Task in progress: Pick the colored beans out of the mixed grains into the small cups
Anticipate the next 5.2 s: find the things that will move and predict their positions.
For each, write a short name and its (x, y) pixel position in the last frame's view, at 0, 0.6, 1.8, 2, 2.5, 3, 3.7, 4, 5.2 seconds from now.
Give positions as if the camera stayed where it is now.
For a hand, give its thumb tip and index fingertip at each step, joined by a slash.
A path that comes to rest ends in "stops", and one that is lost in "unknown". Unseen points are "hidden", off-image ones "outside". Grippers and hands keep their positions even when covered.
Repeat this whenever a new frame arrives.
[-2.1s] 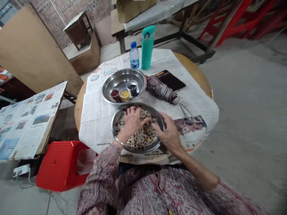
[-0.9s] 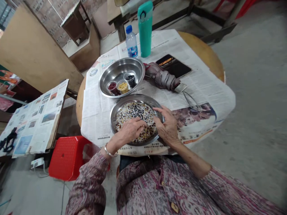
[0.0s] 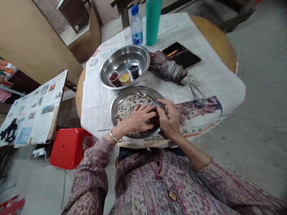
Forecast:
left hand: (152, 124)/(156, 117) (126, 118)/(127, 118) (128, 148)/(130, 149) (130, 133)/(132, 133) (110, 137)/(112, 137) (118, 138)/(119, 140) (131, 116)/(124, 109) (144, 112)/(147, 106) (118, 116)/(125, 115)
right hand: (160, 108)/(156, 102) (159, 110)/(157, 103) (157, 111)/(156, 104) (157, 111)/(156, 105) (157, 112)/(156, 106) (156, 112)/(156, 105) (155, 110)/(153, 105) (156, 109)/(153, 105) (137, 133)/(131, 136)

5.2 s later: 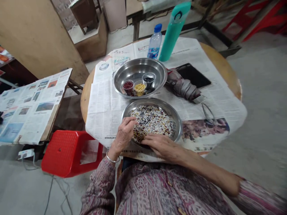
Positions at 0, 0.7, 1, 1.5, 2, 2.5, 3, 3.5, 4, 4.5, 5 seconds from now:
red bean: hidden hidden hidden hidden hidden (138, 114) (130, 85) (127, 87) (127, 86) hidden hidden
left hand: (131, 124)/(139, 124) (125, 116)/(127, 113) (125, 116)/(127, 113) (125, 116)/(127, 113) (125, 117)/(127, 114) (125, 117)/(127, 114) (125, 117)/(127, 114) (125, 117)/(128, 114) (125, 117)/(127, 114) (125, 117)/(128, 114) (125, 116)/(125, 115)
right hand: (149, 144)/(142, 146) (139, 130)/(134, 127) (133, 126)/(131, 125) (146, 139)/(141, 135) (151, 122)/(146, 126) (139, 114)/(138, 116) (131, 85)/(129, 85) (128, 86)/(127, 87) (128, 86)/(128, 86) (138, 127)/(137, 130) (144, 111)/(142, 110)

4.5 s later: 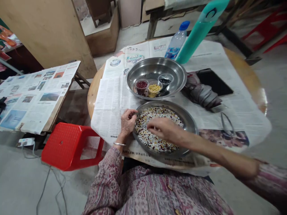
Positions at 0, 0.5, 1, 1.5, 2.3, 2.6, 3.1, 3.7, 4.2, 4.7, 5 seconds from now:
left hand: (134, 116)/(137, 113) (135, 115)/(134, 115) (138, 114)/(135, 116) (141, 114)/(137, 119) (138, 113)/(137, 115) stops
right hand: (148, 128)/(147, 132) (156, 112)/(152, 111) (155, 134)/(153, 134) (155, 134)/(151, 133) (163, 115)/(160, 111) (154, 138)/(153, 138) (164, 119)/(158, 114) (159, 128)/(153, 129) (143, 133)/(140, 131) (164, 121)/(161, 117) (161, 147)/(157, 148)

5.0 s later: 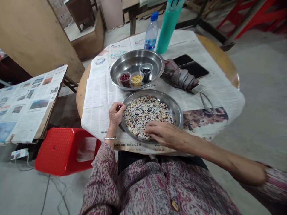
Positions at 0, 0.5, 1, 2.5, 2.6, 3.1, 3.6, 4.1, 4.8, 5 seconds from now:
yellow bean: hidden hidden hidden (142, 105) (140, 85) (134, 80) (134, 80) (134, 79) hidden hidden
right hand: (149, 135)/(146, 138) (143, 104)/(141, 101) (145, 124)/(143, 126) (143, 106)/(142, 109) (141, 86)/(138, 88) (135, 80)/(135, 81) (135, 80)/(134, 80) (135, 79)/(134, 79) (135, 123)/(134, 125) (137, 121)/(136, 123)

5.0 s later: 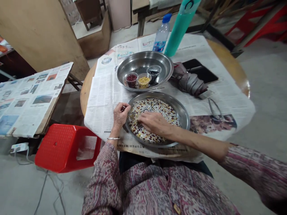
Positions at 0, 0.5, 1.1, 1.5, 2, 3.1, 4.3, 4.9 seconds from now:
left hand: (129, 107)/(129, 108) (129, 107)/(129, 108) (129, 107)/(128, 107) (128, 106)/(128, 107) (128, 106)/(129, 106) (170, 131)/(175, 128) (160, 110)/(159, 102) (147, 120)/(149, 121)
right hand: (142, 122)/(140, 124) (139, 127)/(139, 128) (153, 121)/(144, 120) (136, 128)/(134, 125) (171, 118)/(164, 117) (182, 123)/(177, 110) (179, 121)/(175, 111) unknown

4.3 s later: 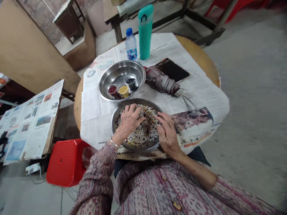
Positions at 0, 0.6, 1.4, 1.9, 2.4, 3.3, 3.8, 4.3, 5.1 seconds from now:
left hand: (143, 116)/(141, 109) (134, 127)/(136, 127) (134, 140)/(134, 140) (145, 123)/(144, 117) (136, 119)/(138, 119) (143, 119)/(143, 114) (127, 131)/(132, 132) (128, 128)/(127, 133) (114, 122)/(117, 119)

